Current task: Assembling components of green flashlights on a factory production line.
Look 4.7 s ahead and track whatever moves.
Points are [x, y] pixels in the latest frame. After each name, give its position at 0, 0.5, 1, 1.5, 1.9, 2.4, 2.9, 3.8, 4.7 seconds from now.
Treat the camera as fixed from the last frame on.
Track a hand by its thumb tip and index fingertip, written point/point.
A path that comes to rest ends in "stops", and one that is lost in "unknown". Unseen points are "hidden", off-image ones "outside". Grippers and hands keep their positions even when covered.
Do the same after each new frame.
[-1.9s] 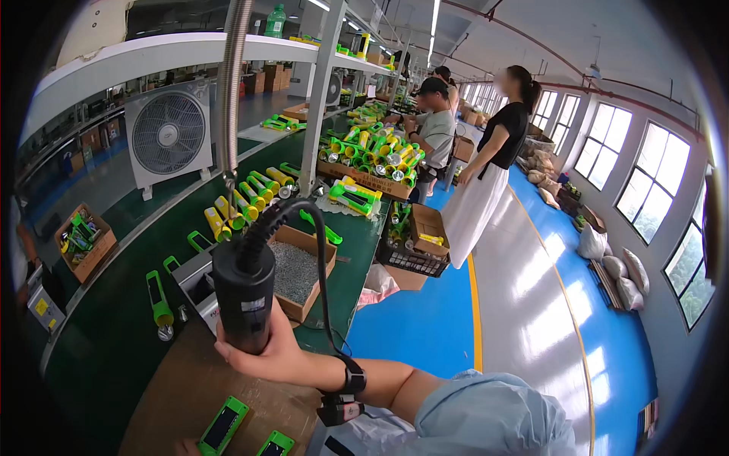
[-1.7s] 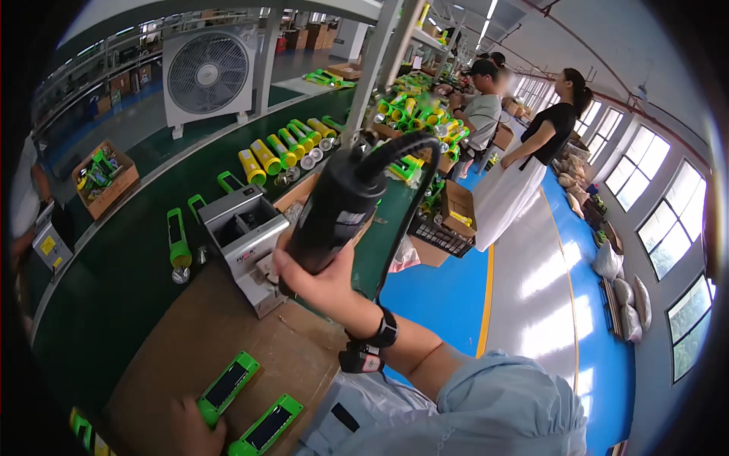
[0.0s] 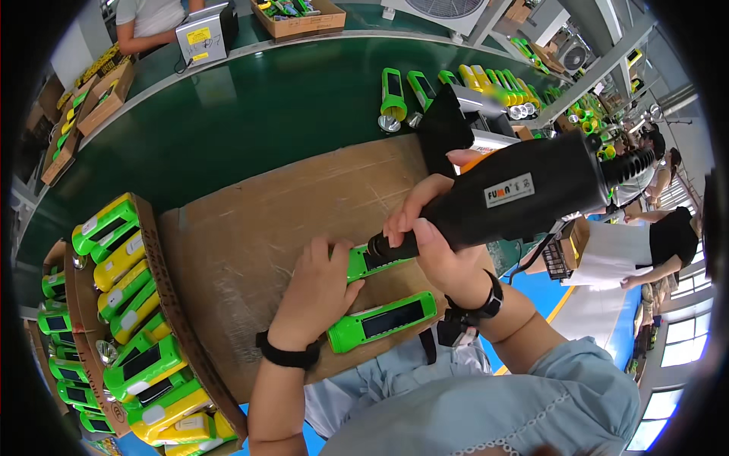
black electric screwdriver: [501, 196] [449, 187] [332, 195] [614, 132] [592, 142] [438, 101] [532, 135] [541, 139] [520, 178]
green solar flashlight: [370, 259] [370, 258] [388, 249] stops
left hand: [356, 284]/[350, 246] [360, 276]/[354, 241] [338, 278]/[336, 233] [324, 262]/[306, 233] [370, 402]/[362, 392] [494, 332]/[491, 330] [500, 323]/[495, 335] [480, 285]/[474, 295] [446, 339]/[442, 330]
right hand: [412, 223]/[448, 147] [372, 229]/[399, 176] [329, 238]/[340, 167] [569, 169]/[599, 104] [554, 176]/[570, 111] [395, 137]/[436, 84] [482, 156]/[517, 110] [489, 159]/[527, 120] [478, 205]/[520, 160]

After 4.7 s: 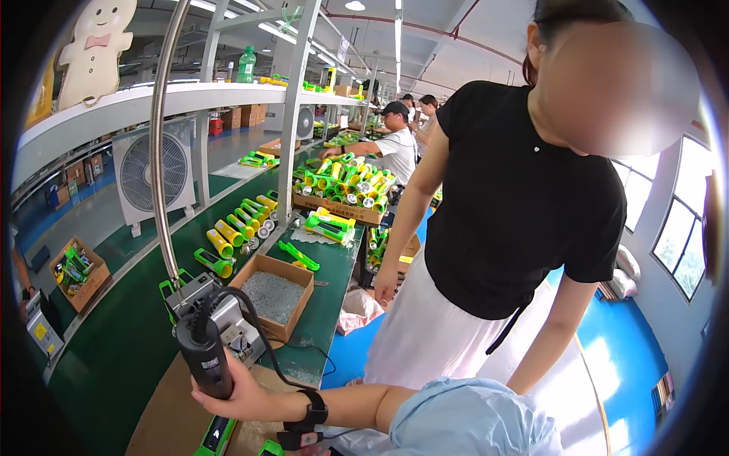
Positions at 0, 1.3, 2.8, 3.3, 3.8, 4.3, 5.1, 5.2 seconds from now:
black electric screwdriver: [205, 356] [239, 275] [265, 353] [272, 353] [284, 354] [302, 334] [266, 298] [264, 299]
green solar flashlight: [216, 435] [216, 435] [219, 438] [221, 438] [155, 391] [149, 343] stops
green solar flashlight: [270, 449] outside outside stops
left hand: [324, 451]/[317, 448] outside outside outside [158, 419]/[138, 409] [176, 386]/[158, 379] [384, 388]/[389, 393] [387, 389]/[391, 393]
right hand: [196, 394]/[192, 349] [223, 303]/[220, 268] [260, 378]/[260, 308] [270, 384]/[266, 310] [282, 393]/[262, 333] [275, 372]/[264, 316] [240, 328]/[242, 277] [242, 329]/[245, 288]

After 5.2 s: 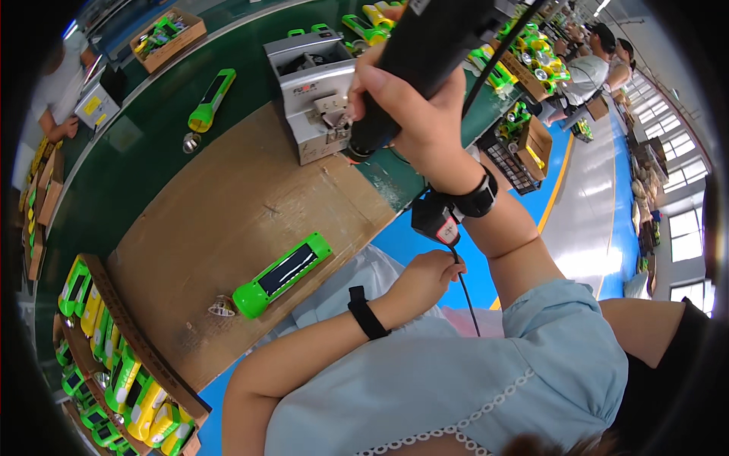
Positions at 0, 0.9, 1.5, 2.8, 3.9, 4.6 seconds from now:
black electric screwdriver: [419, 57] [375, 157] [345, 163] [381, 33] [391, 206] [437, 158]
left hand: [460, 269]/[458, 274] [328, 260]/[308, 237] [327, 259]/[306, 237] [327, 261]/[312, 240] [328, 259]/[310, 235] [317, 255]/[304, 234]
right hand: [358, 81]/[394, 31] [320, 200]/[338, 116] [297, 210]/[301, 151] [336, 63]/[361, 18] [333, 239]/[352, 161] [369, 205]/[382, 101]

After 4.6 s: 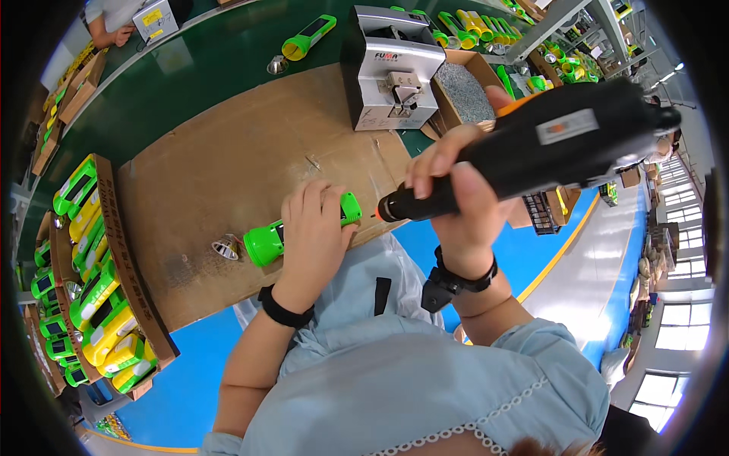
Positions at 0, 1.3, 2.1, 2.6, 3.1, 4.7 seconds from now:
black electric screwdriver: [530, 150] [545, 96] [510, 70] [531, 110] [536, 124] [525, 141]
left hand: [349, 223]/[345, 196] [437, 319]/[425, 250] [421, 275]/[406, 238] [424, 253]/[419, 218] [408, 247]/[403, 237] [421, 232]/[443, 223]
right hand: [460, 170]/[488, 85] [478, 98]/[505, 25] [436, 59]/[483, 31] [518, 106]/[520, 28] [538, 126]/[519, 32] [511, 144]/[519, 54]

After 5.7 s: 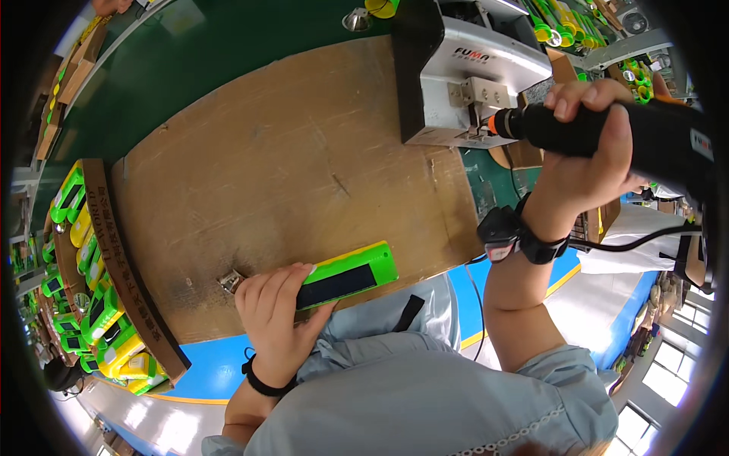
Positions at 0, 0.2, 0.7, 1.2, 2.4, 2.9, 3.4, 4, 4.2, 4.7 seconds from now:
black electric screwdriver: [621, 137] [607, 106] [588, 324] [440, 422] [315, 362] [676, 190] [606, 76] [632, 116] [604, 79] [639, 115]
green solar flashlight: [330, 282] [333, 278] [327, 272] [331, 273] [310, 281] [329, 271] stops
left hand: [326, 297]/[307, 271] [328, 295]/[308, 267] [325, 289]/[302, 261] [307, 299]/[283, 269] [313, 292]/[284, 265] [305, 302]/[285, 270] [299, 305]/[281, 273] [308, 298]/[285, 271] stops
right hand: [612, 110]/[640, 67] [595, 84]/[589, 51] [555, 366]/[654, 206] [403, 448]/[549, 328] [255, 348]/[207, 301] unknown

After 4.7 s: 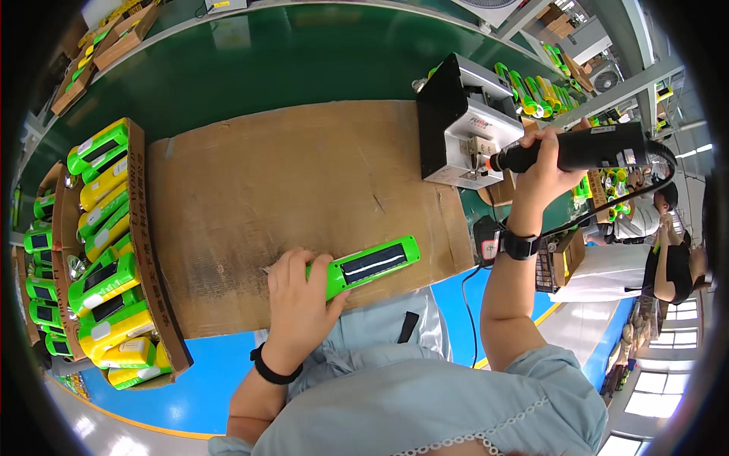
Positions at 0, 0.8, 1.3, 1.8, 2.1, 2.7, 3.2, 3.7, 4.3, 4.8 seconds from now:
black electric screwdriver: [575, 149] [582, 160] [549, 155] [558, 155] [559, 227] [493, 269] [482, 268] [448, 240] [568, 227] [563, 226]
green solar flashlight: [363, 264] [354, 289] [349, 303] [339, 300] [356, 269] [356, 264] [360, 281] [350, 294] [339, 81] [353, 55]
right hand: [547, 131]/[582, 120] [552, 135]/[587, 130] [536, 140]/[552, 123] [538, 144]/[560, 119] [531, 224]/[564, 161] [414, 272]/[472, 204] [411, 266]/[428, 245] [378, 254]/[414, 209] [533, 220]/[566, 176] [528, 206]/[563, 189]

